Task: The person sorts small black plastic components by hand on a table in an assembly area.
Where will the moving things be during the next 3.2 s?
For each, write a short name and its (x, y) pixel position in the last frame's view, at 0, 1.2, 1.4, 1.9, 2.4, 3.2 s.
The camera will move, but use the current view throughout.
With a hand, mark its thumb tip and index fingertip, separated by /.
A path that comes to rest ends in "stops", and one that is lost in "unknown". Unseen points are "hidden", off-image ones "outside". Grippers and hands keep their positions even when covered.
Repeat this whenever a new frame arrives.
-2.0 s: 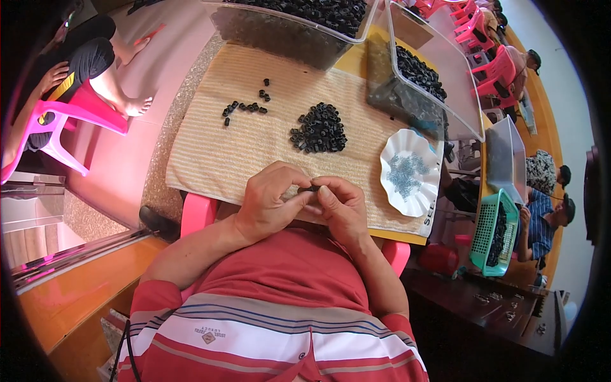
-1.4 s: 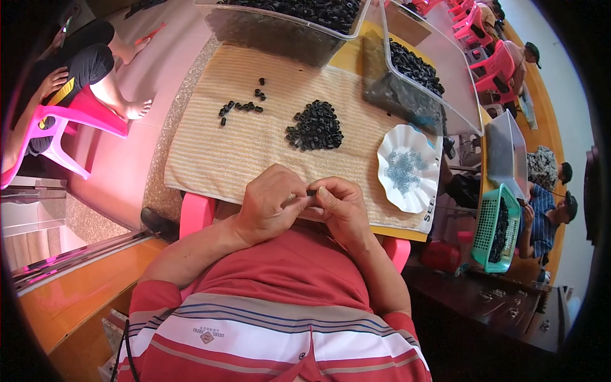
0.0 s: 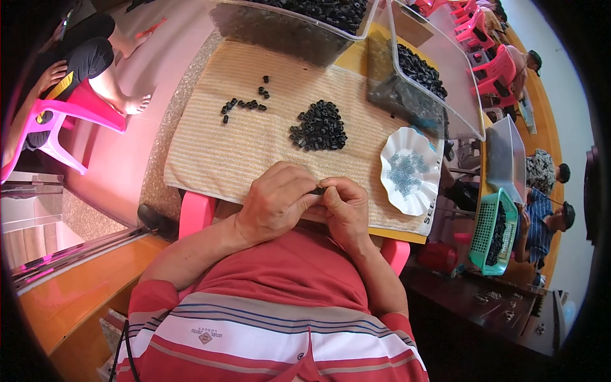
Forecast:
right hand: (327, 191)/(318, 184) (324, 190)/(316, 185) (328, 190)/(316, 188) (328, 192)/(316, 189) (320, 197)/(316, 186) (307, 197)/(309, 179)

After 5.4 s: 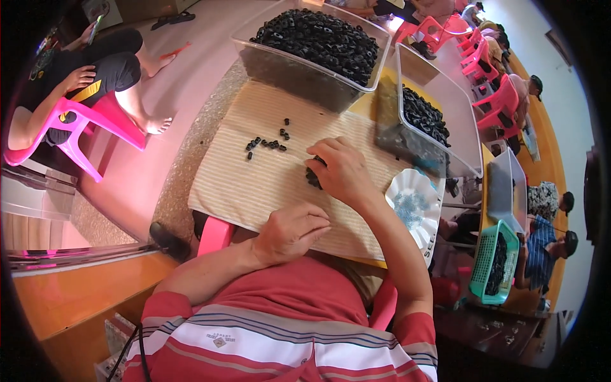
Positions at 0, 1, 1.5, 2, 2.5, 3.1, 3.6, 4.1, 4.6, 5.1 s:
pile of small black plastic caps: (315, 174) (316, 177) (332, 168) (332, 168) (332, 168) (341, 170) (340, 169) (343, 170) (335, 164) (349, 155)
small group of black plastic caps: (269, 143) (269, 143) (285, 135) (299, 145) (312, 155) hidden hidden hidden hidden hidden
left hand: (324, 231)/(325, 224) (285, 174)/(278, 156) (296, 176)/(287, 148) (308, 143)/(298, 126) (324, 157)/(316, 141) (338, 159)/(329, 144) (341, 191)/(338, 142) (346, 192)/(348, 154) (283, 170)/(286, 149) (281, 177)/(284, 155)
right hand: (311, 163)/(312, 154) (315, 170)/(316, 160) (310, 227)/(307, 213) (307, 229)/(307, 217) (306, 228)/(307, 217) (306, 229)/(308, 218) (307, 229)/(308, 219) (304, 230)/(305, 218) (305, 201)/(305, 189) (312, 170)/(310, 160)

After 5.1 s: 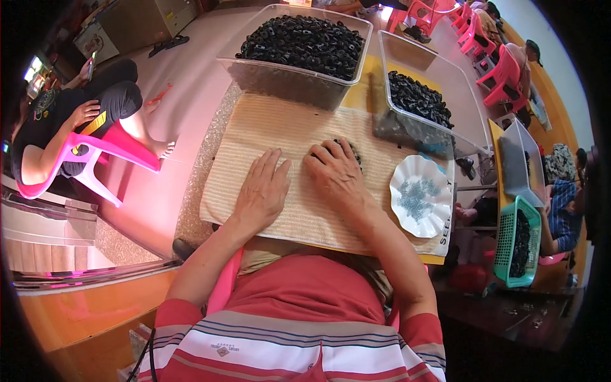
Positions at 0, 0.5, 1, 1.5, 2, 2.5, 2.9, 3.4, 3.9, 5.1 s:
left hand: (285, 182)/(286, 160) (300, 200)/(302, 173) (298, 196)/(297, 169) (324, 66)/(321, 47) (341, 81)/(348, 57) (334, 70)/(333, 58) (332, 60)/(327, 49) (336, 45)/(320, 42) (339, 54)/(331, 28) (337, 43)/(317, 41)
right hand: (314, 170)/(312, 161) (334, 156)/(333, 149) (336, 159)/(336, 149) (332, 178)/(330, 162) (325, 181)/(326, 170) (329, 183)/(327, 170) (327, 184)/(326, 171) stops

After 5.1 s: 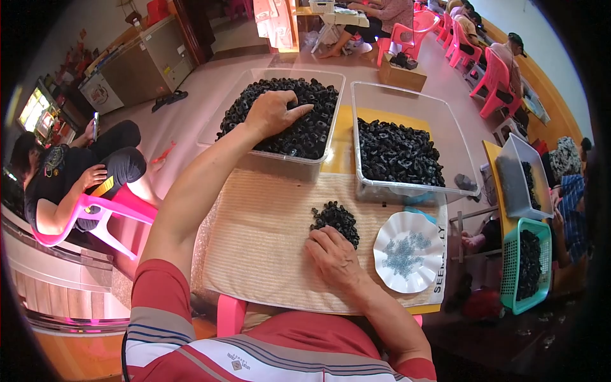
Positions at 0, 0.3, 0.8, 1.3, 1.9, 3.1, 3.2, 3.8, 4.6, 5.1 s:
handful of black plastic rings: hidden hidden hidden hidden (293, 105) (258, 94) (256, 98) (276, 241) (280, 249) (279, 245)
left hand: (309, 108)/(292, 107) (306, 97)/(291, 102) (315, 134)/(306, 111) (312, 137)/(312, 117) (307, 109)/(299, 105) (283, 88)/(279, 90) (281, 89)/(278, 91) (286, 243)/(282, 236) (293, 261)/(287, 240) (289, 252)/(290, 235)
right hand: (313, 252)/(311, 244) (314, 252)/(311, 243) (314, 254)/(311, 245) (316, 255)/(314, 247) (312, 252)/(311, 243) (319, 249)/(316, 236) (321, 248)/(317, 234) (324, 235)/(323, 227) (321, 237)/(321, 230) (319, 237)/(319, 230)

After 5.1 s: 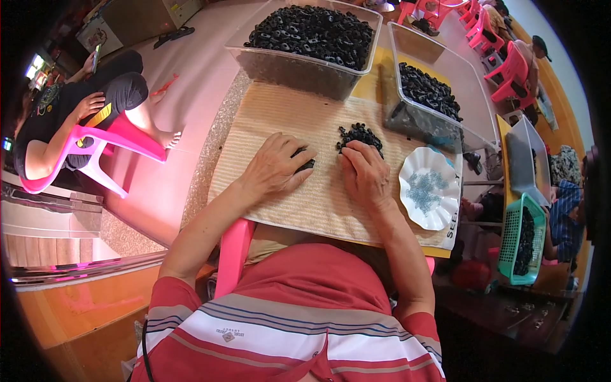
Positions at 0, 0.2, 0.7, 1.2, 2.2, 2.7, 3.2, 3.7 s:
handful of black plastic rings: (303, 160) (302, 165) (290, 168) stops
handful of black plastic rings: hidden hidden hidden hidden (318, 34) (310, 19) (294, 18) (299, 130)
left hand: (309, 172)/(313, 152) (309, 178)/(314, 150) (314, 125)/(313, 107) (332, 65)/(322, 40) (339, 42)/(321, 40) (326, 20)/(307, 23) (320, 13)/(308, 25) (314, 130)/(300, 128)

